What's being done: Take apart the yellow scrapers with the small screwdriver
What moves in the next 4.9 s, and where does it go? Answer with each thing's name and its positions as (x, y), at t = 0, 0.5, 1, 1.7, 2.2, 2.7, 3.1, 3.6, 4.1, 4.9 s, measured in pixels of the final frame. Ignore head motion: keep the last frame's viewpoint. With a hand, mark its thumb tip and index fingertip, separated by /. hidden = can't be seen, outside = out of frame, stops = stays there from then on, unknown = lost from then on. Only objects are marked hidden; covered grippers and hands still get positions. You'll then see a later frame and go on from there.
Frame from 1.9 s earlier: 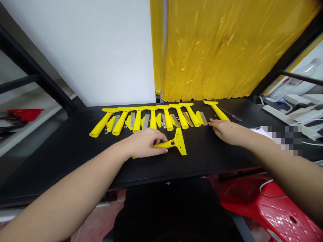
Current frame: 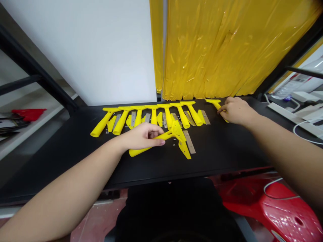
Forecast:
yellow scraper handle: (157, 139) (157, 139) (157, 138) (156, 135) (155, 133) (157, 135) stops
metal scraper blade: (190, 142) (190, 142) (190, 142) (189, 143) (189, 145) (189, 144) (186, 140) (200, 162) (197, 118) (176, 118)
left hand: (165, 144)/(161, 143) (165, 145)/(160, 143) (166, 141)/(160, 142) (164, 133)/(163, 135) (160, 127)/(162, 128) (165, 136)/(164, 130) (164, 136)/(163, 129) (164, 136)/(164, 130) (165, 138)/(162, 127) (166, 139)/(169, 122)
right hand: (219, 111)/(218, 113) (219, 114)/(217, 114) (213, 132)/(207, 131) (191, 137)/(189, 139) (185, 142)/(180, 139) (185, 136)/(186, 134) (193, 150)/(188, 149) (212, 179)/(207, 177) (211, 119)/(212, 115) (175, 125)/(176, 119)

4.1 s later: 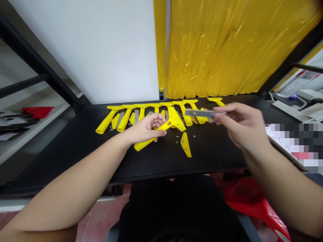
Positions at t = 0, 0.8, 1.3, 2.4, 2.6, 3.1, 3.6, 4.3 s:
yellow scraper handle: (159, 131) (160, 132) (160, 135) (160, 136) (160, 135) (160, 136) stops
metal scraper blade: (200, 114) (179, 114) (186, 113) (190, 116) (185, 116) (183, 126) stops
left hand: (168, 134)/(165, 124) (169, 135)/(172, 119) (170, 137)/(172, 125) (171, 138)/(171, 127) (171, 138)/(172, 128) (172, 139)/(172, 127) (172, 140)/(174, 129) (172, 142)/(175, 131)
right hand: (214, 115)/(215, 112) (178, 122)/(179, 116) (184, 119)/(187, 111) (188, 111)/(195, 105) (190, 111)/(199, 107) (181, 128)/(182, 123) (178, 127)/(182, 123) (178, 131)/(181, 124)

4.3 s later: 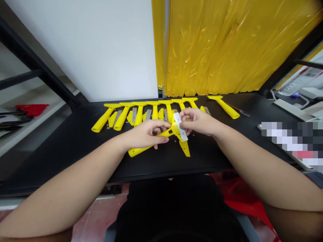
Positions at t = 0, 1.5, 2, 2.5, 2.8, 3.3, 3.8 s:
yellow clamp plate: (185, 147) (185, 147) (181, 143) (177, 140) (174, 137) (191, 130) (182, 120)
left hand: (170, 141)/(174, 130) (165, 137)/(168, 126) (165, 136)/(168, 126) (166, 137)/(168, 126) (165, 136)/(168, 126) (166, 135)/(167, 125) (168, 137)/(169, 127)
right hand: (177, 130)/(179, 123) (188, 142)/(188, 138) (186, 142)/(188, 137) (186, 138)/(190, 133) (188, 136)/(191, 135) (198, 138)/(205, 133) (181, 124)/(184, 116)

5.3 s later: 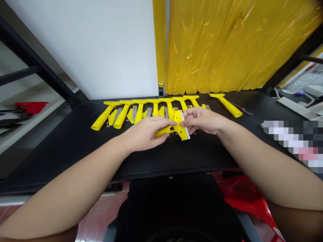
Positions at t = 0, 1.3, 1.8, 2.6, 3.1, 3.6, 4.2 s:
metal scraper blade: (186, 126) (182, 124) (183, 129) (185, 133) (186, 134) (188, 137) (190, 136)
yellow clamp plate: (181, 126) (178, 124) (179, 130) (181, 133) (182, 134) (184, 136) (185, 135)
left hand: (168, 134)/(177, 126) (164, 131)/(176, 129) (165, 134)/(177, 135) (166, 138)/(179, 138) (167, 138)/(180, 139) (168, 138)/(181, 138) (172, 139)/(183, 138)
right hand: (177, 130)/(183, 123) (198, 137)/(196, 136) (200, 134)/(197, 134) (197, 134)/(198, 132) (187, 123)/(189, 120) (181, 127)/(183, 123) (182, 128)/(181, 118)

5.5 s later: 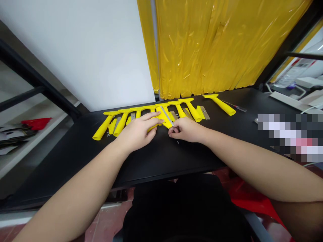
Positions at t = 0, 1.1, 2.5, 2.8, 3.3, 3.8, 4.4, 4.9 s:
yellow scraper handle: (150, 126) (156, 129) (150, 128) (151, 130) (151, 131) (150, 130) (150, 130) (153, 133)
metal scraper blade: (169, 115) hidden (165, 105) (166, 106) (166, 106) (165, 105) (165, 104) (169, 107)
yellow clamp plate: (165, 118) (171, 124) hidden hidden hidden hidden hidden hidden
left hand: (156, 128)/(163, 123) (160, 131)/(169, 129) (157, 120)/(154, 109) (159, 121)/(157, 112) (161, 123)/(158, 113) (157, 121)/(156, 111) (158, 122)/(156, 112) (161, 127)/(158, 117)
right hand: (172, 136)/(171, 137) (168, 129)/(173, 122) (182, 134)/(182, 134) (173, 120)/(176, 117) (172, 120)/(174, 119) (176, 116)/(178, 114) (175, 119)/(176, 118) (173, 123)/(180, 113)

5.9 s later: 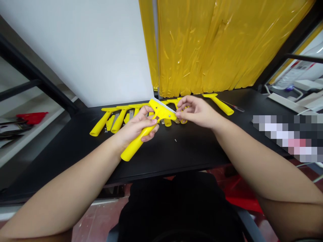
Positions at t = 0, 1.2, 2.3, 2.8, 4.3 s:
yellow scraper handle: (146, 130) (143, 124) (142, 125) (140, 123) (144, 124)
metal scraper blade: (165, 106) (153, 99) (152, 99) (146, 95) (151, 97)
small screwdriver: (234, 107) (192, 99) (177, 112) (169, 100) (173, 107)
left hand: (158, 122)/(152, 113) (155, 115)/(144, 107) (155, 115)/(143, 108) (150, 112)/(137, 107) (155, 116)/(141, 110)
right hand: (174, 117)/(179, 107) (200, 101)/(199, 105) (180, 116)/(183, 117) (172, 105)/(176, 107) (177, 108)/(181, 112)

